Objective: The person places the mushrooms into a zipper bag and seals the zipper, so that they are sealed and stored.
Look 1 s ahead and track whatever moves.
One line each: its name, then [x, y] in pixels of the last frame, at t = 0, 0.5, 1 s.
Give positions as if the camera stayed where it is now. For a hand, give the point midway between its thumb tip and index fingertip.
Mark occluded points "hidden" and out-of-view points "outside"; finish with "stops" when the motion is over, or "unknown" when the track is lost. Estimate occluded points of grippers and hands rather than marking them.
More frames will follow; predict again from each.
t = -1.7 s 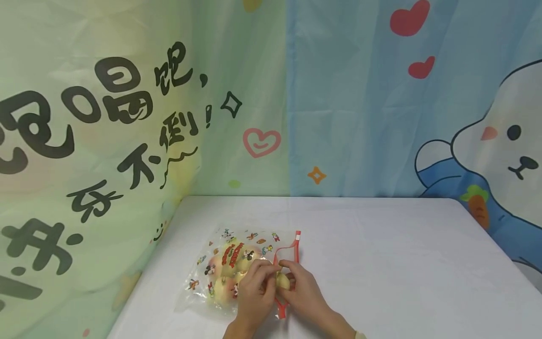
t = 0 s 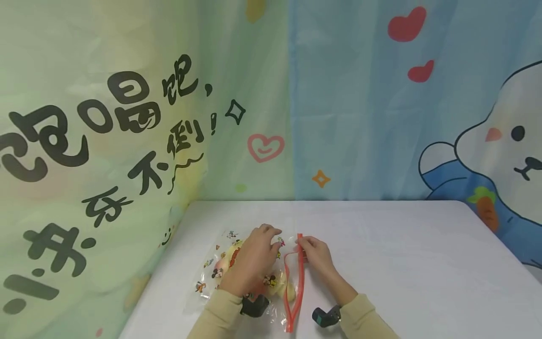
left hand: [288, 235] [303, 235] [300, 232]
right hand: [304, 238] [303, 241] [306, 269]

